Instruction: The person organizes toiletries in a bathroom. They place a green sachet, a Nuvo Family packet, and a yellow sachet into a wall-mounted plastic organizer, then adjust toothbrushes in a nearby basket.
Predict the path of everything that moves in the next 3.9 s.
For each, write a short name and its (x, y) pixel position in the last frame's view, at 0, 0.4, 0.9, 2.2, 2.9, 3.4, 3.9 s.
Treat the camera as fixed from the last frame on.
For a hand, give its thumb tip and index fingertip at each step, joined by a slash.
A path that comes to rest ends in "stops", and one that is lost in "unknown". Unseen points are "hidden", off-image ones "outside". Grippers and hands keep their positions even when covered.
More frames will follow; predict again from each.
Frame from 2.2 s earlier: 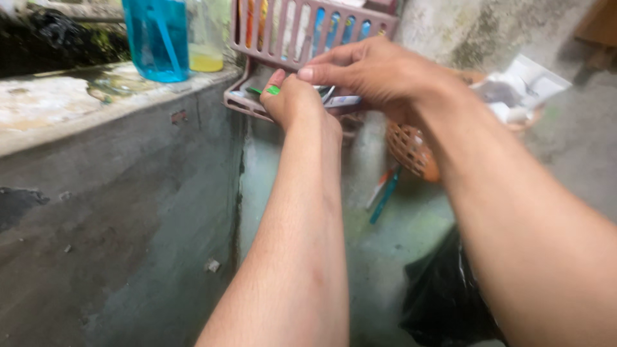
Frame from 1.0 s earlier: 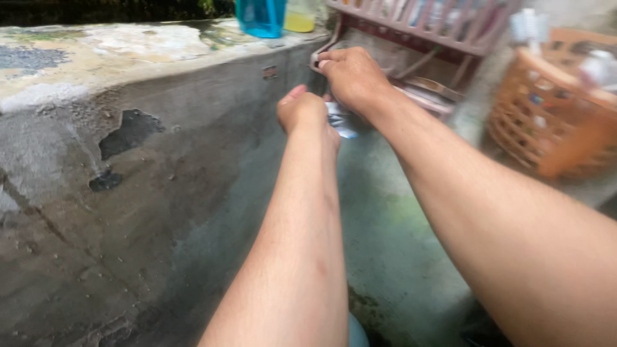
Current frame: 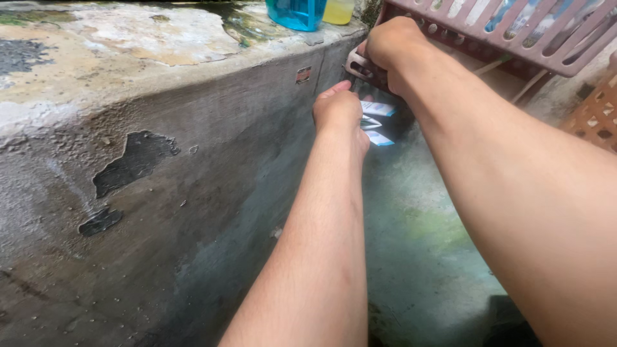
bunch of blue, white and green sachets: (374, 122) (376, 122) (371, 121) (600, 307) outside outside outside
left hand: (354, 98)/(349, 81) (353, 96)/(348, 77) (351, 94)/(346, 76) (532, 246)/(513, 224) outside outside outside
right hand: (369, 44)/(367, 50) (367, 48)/(359, 46) (384, 35)/(402, 40) outside outside outside outside

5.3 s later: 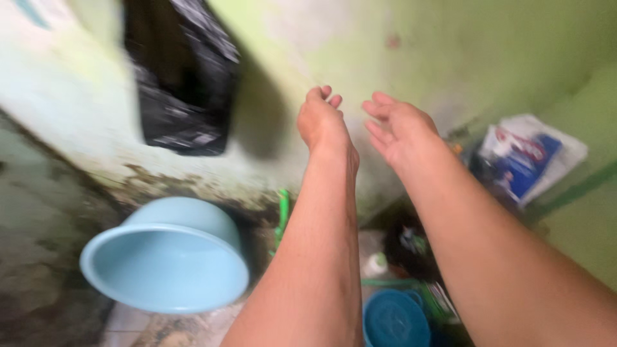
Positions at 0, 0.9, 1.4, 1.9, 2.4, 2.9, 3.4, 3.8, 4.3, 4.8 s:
black plastic bag: (181, 82) (199, 42) (239, 91) (251, 118) (246, 119) (236, 116) (227, 104) (221, 135) stops
left hand: (317, 91)/(330, 88) (141, 50)/(161, 64) (164, 129)/(173, 147) (183, 157)/(195, 162) (197, 153)/(210, 155) (179, 149)/(195, 139) (169, 152)/(181, 149) outside/(89, 1) outside outside
right hand: (377, 110)/(375, 99) (211, 76)/(204, 74) (217, 122)/(213, 129) (236, 122)/(227, 129) (232, 125)/(227, 134) (233, 115)/(227, 125) (210, 92)/(210, 109) outside unknown

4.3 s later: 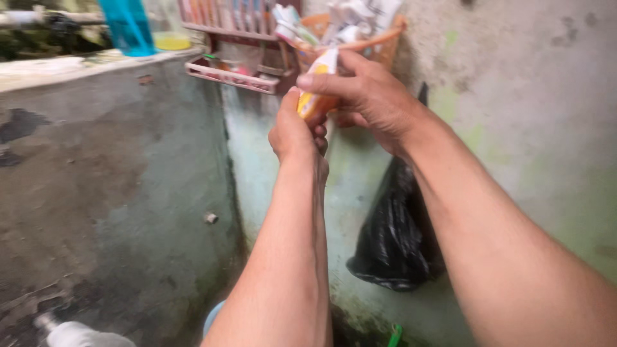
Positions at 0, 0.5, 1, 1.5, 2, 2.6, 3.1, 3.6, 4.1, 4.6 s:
yellow-orange soap packet: (318, 87) outside outside (220, 26) (226, 35) (225, 36) (222, 36) (219, 29) stops
left hand: (293, 91)/(312, 107) (182, 50)/(208, 54) (177, 21)/(203, 26) (197, 49)/(222, 57) (197, 56)/(232, 49) (199, 54)/(232, 47) (200, 56)/(232, 46) (196, 48)/(228, 48) (197, 47)/(232, 44) (209, 59)/(238, 55)
right hand: (314, 80)/(317, 75) outside outside outside/(226, 7) (224, 6)/(237, 23) (222, 11)/(231, 29) (217, 12)/(229, 31) (219, 14)/(230, 31) stops

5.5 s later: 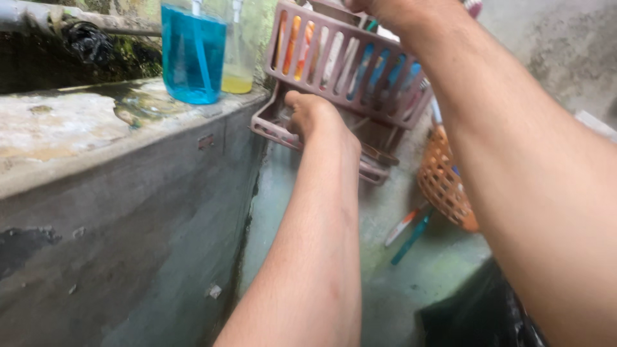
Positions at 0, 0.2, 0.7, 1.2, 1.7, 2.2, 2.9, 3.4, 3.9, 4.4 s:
black plastic bag: (474, 312) (474, 312) (474, 312) (474, 312) (474, 312) (474, 312) (474, 312) (474, 312) (485, 327) (464, 319)
small blue wrapper scrap: hidden hidden (444, 143) (600, 260) outside outside hidden hidden hidden hidden
left hand: (293, 98)/(313, 103) (318, 117)/(334, 111) (377, 174)/(389, 157) (479, 253)/(479, 242) outside outside outside (502, 336)/(467, 312) (418, 323)/(410, 331) (397, 343)/(401, 342)
right hand: (353, 14)/(354, 18) (363, 59)/(358, 44) (433, 170)/(429, 143) (593, 282)/(583, 254) outside outside outside (549, 323)/(520, 305) (444, 341)/outside (463, 329)/(445, 334)

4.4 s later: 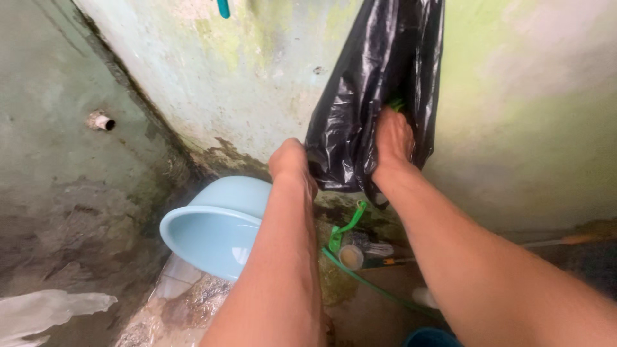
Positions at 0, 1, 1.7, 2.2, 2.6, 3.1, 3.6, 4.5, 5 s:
black plastic bag: (374, 101) (385, 101) (357, 12) stops
left hand: (297, 146)/(307, 145) (316, 136)/(322, 145) outside unknown
right hand: (386, 117)/(371, 129) (375, 98)/(378, 111) outside unknown

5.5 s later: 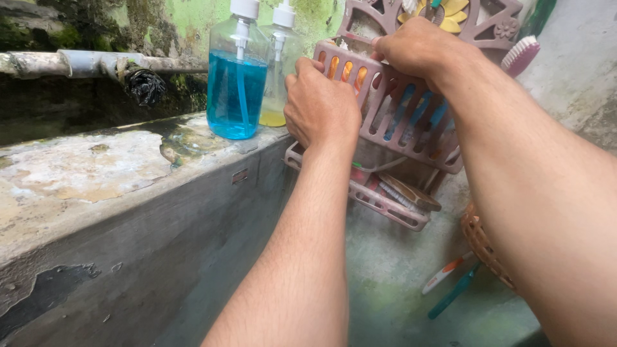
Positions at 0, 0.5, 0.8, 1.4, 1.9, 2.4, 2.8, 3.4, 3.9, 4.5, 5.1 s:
magenta toothbrush with white bristles: (520, 55) (510, 71) (504, 80) (493, 97) (537, 78) (482, 7) (505, 62) (494, 29) (435, 37) (449, 32) (433, 37)
left hand: (335, 81)/(316, 67) (388, 89)/(389, 79) (449, 94)/(455, 91) (405, 79)/(392, 66) (470, 95)/(478, 78) (479, 41)/(468, 33) (435, 46)/(443, 37) (445, 74)/(423, 65) (437, 75)/(423, 76) (468, 76)/(460, 87) (431, 68)/(427, 73)
right hand: (377, 45)/(375, 60) (427, 25)/(423, 33) (496, 33)/(492, 39) (490, 60)/(477, 61) (545, 59)/(535, 64) outside (527, 24)/(527, 23) (458, 48)/(457, 82) (454, 54)/(458, 84) (463, 49)/(467, 86) (442, 59)/(451, 88)

